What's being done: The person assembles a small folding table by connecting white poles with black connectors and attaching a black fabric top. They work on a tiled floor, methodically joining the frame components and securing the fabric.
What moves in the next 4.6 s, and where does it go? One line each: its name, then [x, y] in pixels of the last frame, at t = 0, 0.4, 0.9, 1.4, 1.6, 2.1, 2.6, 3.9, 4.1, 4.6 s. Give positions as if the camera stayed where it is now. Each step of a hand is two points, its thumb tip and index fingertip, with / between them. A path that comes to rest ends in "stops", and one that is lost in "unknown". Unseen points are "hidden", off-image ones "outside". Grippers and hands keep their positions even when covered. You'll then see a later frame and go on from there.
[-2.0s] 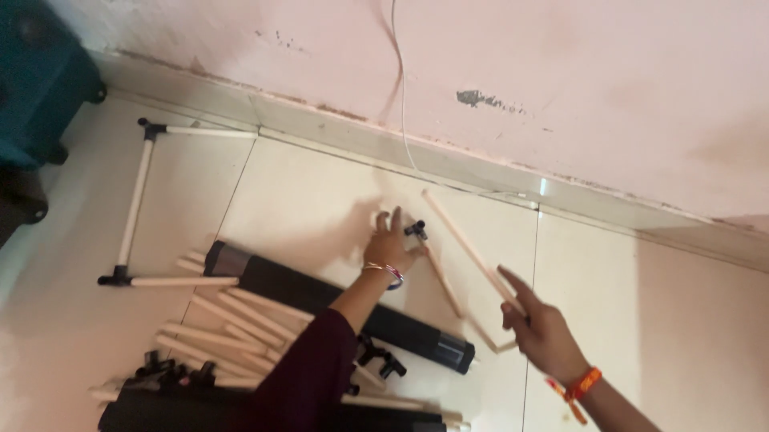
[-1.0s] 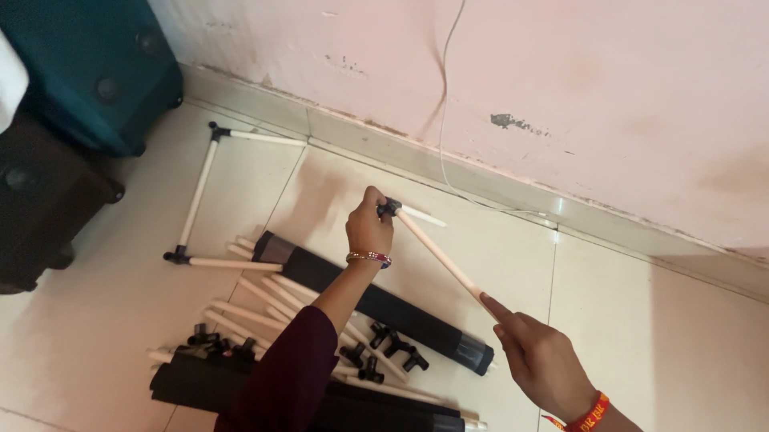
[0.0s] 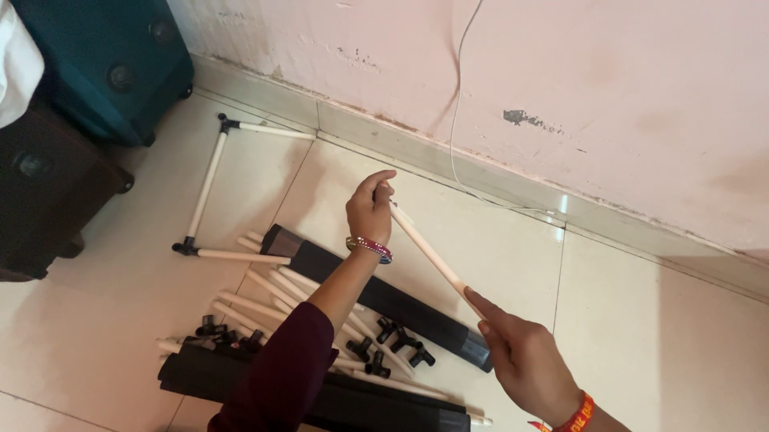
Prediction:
white pole frame with black connectors: [445, 266] [445, 248] [537, 224] [545, 231] [547, 234] [547, 233] [540, 230] [548, 232] stops
black fabric top with side poles: [382, 298] [382, 298] [382, 298] [382, 298] [382, 298] [382, 298] [383, 291] [361, 280] [361, 278] [357, 289]
short white pole with black connector: [402, 216] [416, 169] [505, 166] [516, 170] [518, 174] [515, 173] [511, 173] [521, 176] stops
left hand: [383, 184]/[393, 172] [403, 169]/[402, 154] [379, 223]/[367, 210] [295, 216]/[286, 205] [214, 226]/[177, 222] [221, 234]/[192, 232] [446, 352]/[457, 334] [425, 328]/[427, 327] [401, 319]/[411, 312] [404, 317]/[411, 306]
right hand: [485, 328]/[472, 286] [483, 312]/[478, 280] [534, 274]/[532, 268] [539, 281]/[538, 275] [542, 284]/[539, 275] [544, 281]/[538, 271] [537, 282]/[534, 272] [549, 281]/[547, 273] stops

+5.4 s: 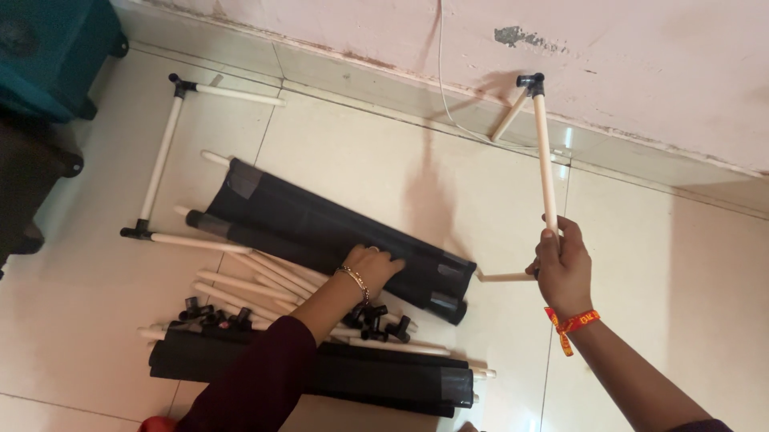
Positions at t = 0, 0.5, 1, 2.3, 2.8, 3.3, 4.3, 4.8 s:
black fabric top with side poles: [334, 240] [329, 216] [326, 215] [323, 208] [325, 207] [327, 211] [348, 184] [363, 194]
left hand: [373, 297]/[394, 269] [373, 271]/[394, 242] [384, 254]/[401, 242] [381, 256]/[399, 243] [389, 272]/[402, 239] [404, 239]/[404, 195] [450, 279]/[460, 270] [478, 277]/[499, 259]

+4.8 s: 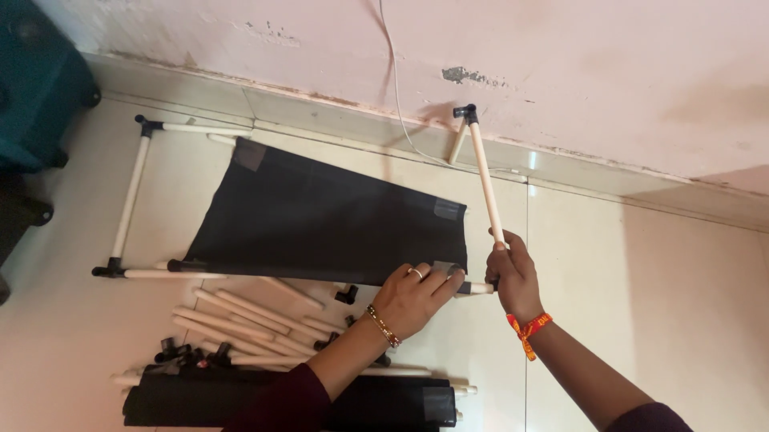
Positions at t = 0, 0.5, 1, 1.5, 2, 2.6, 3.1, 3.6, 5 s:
white pole frame with black connectors: [488, 192] [499, 191] [488, 194] [486, 199] [482, 200] [485, 210] [489, 221] [486, 218] [501, 252]
black fabric top with side poles: [327, 221] [304, 227] [297, 255] [303, 259] [303, 260] [298, 273] [302, 262] [276, 262] [323, 230]
short white pole with black connector: [459, 140] [470, 141] [461, 142] [471, 151] [468, 146] hidden hidden hidden [484, 150]
left hand: [442, 290]/[459, 272] [450, 288]/[461, 271] [458, 293]/[467, 276] [426, 304]/[417, 293] [408, 256]/[397, 249] [398, 229]/[400, 222] [408, 179]/[393, 171] [419, 185]/[399, 181] [450, 148]/[434, 145]
right hand: [499, 247]/[489, 234] [505, 247]/[499, 234] [494, 247]/[491, 236] [487, 253]/[486, 239] [486, 253]/[486, 240] [488, 269]/[479, 266] [486, 266]/[492, 288] [461, 196]/[505, 158] [493, 168]/[503, 148]

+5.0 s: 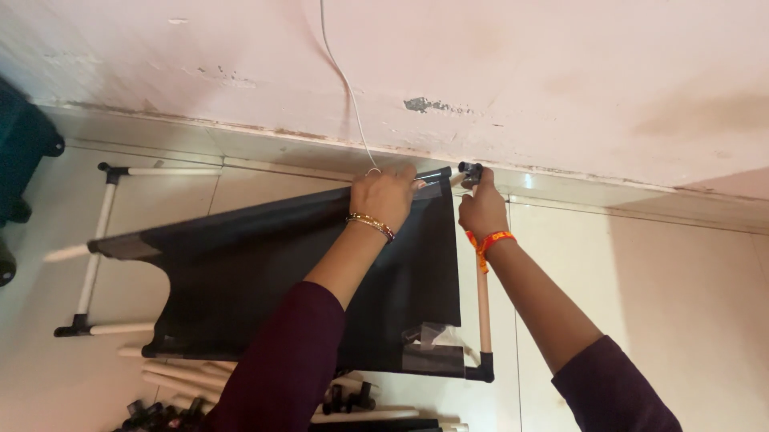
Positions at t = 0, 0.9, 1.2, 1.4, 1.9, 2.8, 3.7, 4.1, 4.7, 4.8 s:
white pole frame with black connectors: [483, 282] [487, 288] [489, 290] [488, 291] [484, 279] [482, 256] [488, 260] [494, 245] [489, 241] [480, 239]
black fabric top with side poles: [294, 274] [283, 258] [281, 251] [281, 241] [287, 232] [295, 238] [300, 245] [284, 237] [289, 246] [292, 244]
left hand: [421, 181]/[405, 178] [430, 175]/[414, 172] [435, 178]/[416, 173] [437, 179]/[418, 175] [437, 174]/[439, 145] [433, 333]/[453, 309] [439, 338]/[458, 312] [455, 328]/[466, 302] [448, 327]/[463, 300] [438, 321]/[455, 296]
right hand: [470, 196]/[478, 175] [471, 189]/[473, 169] [477, 194]/[476, 170] [479, 198]/[476, 172] [471, 186]/[479, 156] [472, 334]/[459, 326] [470, 356]/[474, 335] [484, 313]/[470, 316] [478, 311]/[470, 309] [466, 313]/[460, 309]

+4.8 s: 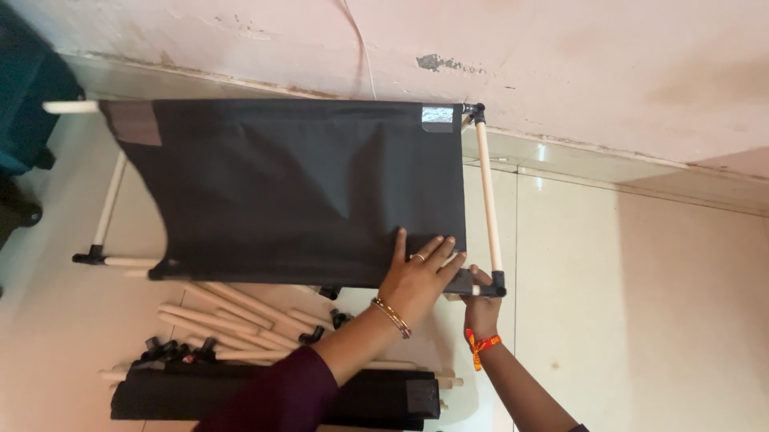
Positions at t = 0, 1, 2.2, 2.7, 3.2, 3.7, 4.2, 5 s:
white pole frame with black connectors: [489, 200] [444, 190] stops
white pole frame with black connectors: [112, 192] [112, 192] [50, 166] [75, 161] [64, 137] [69, 135] [92, 132] hidden
black fabric top with side poles: [303, 192] [280, 200] [276, 183] [258, 166] [269, 168] [280, 171] [279, 168] [347, 194]
short white pole: [131, 262] [131, 262] [114, 264] [69, 260] [68, 256] hidden hidden hidden
left hand: [442, 276]/[461, 253] [103, 297]/[93, 267] [50, 248]/[25, 244] [53, 243]/[38, 240] [58, 238]/[49, 236] [67, 238]/[69, 224] [104, 148]/[73, 123] [115, 91]/[130, 62]
right hand: [471, 275]/[466, 272] [409, 310]/[390, 277] [254, 263]/[249, 244] [247, 258]/[243, 239] [256, 257]/[250, 237] [261, 255]/[256, 235] [238, 249]/[242, 215] [210, 98]/[192, 80]

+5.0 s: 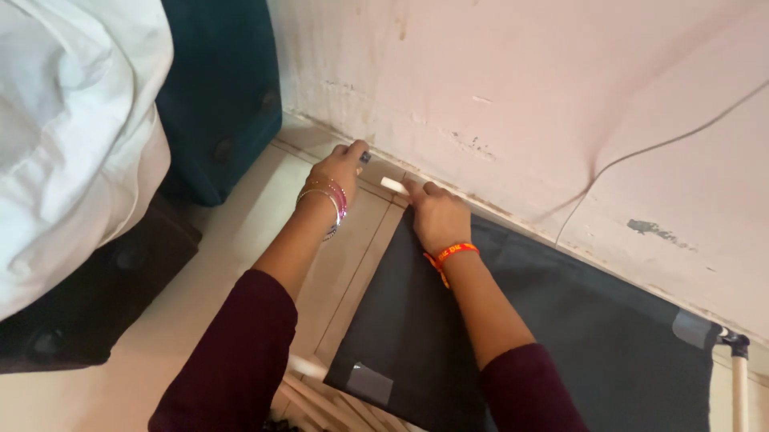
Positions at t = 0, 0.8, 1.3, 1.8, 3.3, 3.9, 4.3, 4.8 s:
white pole frame with black connectors: hidden [298, 269] [299, 273] [299, 299] [292, 334] [323, 253] [312, 274] [335, 232]
black fabric top with side poles: [529, 336] [515, 315] [516, 317] [527, 317] [520, 320] [513, 348] stops
short white pole: hidden [321, 267] [321, 267] [321, 267] [321, 267] [321, 267] [286, 285] [186, 412]
left hand: [340, 171]/[361, 150] [350, 169]/[369, 153] [342, 178]/[365, 157] [346, 188]/[365, 163] [362, 197]/[366, 168] [308, 270]/[321, 248] [293, 316]/[308, 300] [265, 347]/[268, 328]
right hand: [416, 199]/[405, 179] [396, 183]/[394, 171] [396, 185]/[394, 174] [398, 189]/[395, 177] [401, 196]/[393, 176] [311, 409]/[305, 349] [285, 407]/[257, 368] [264, 371]/[257, 335]

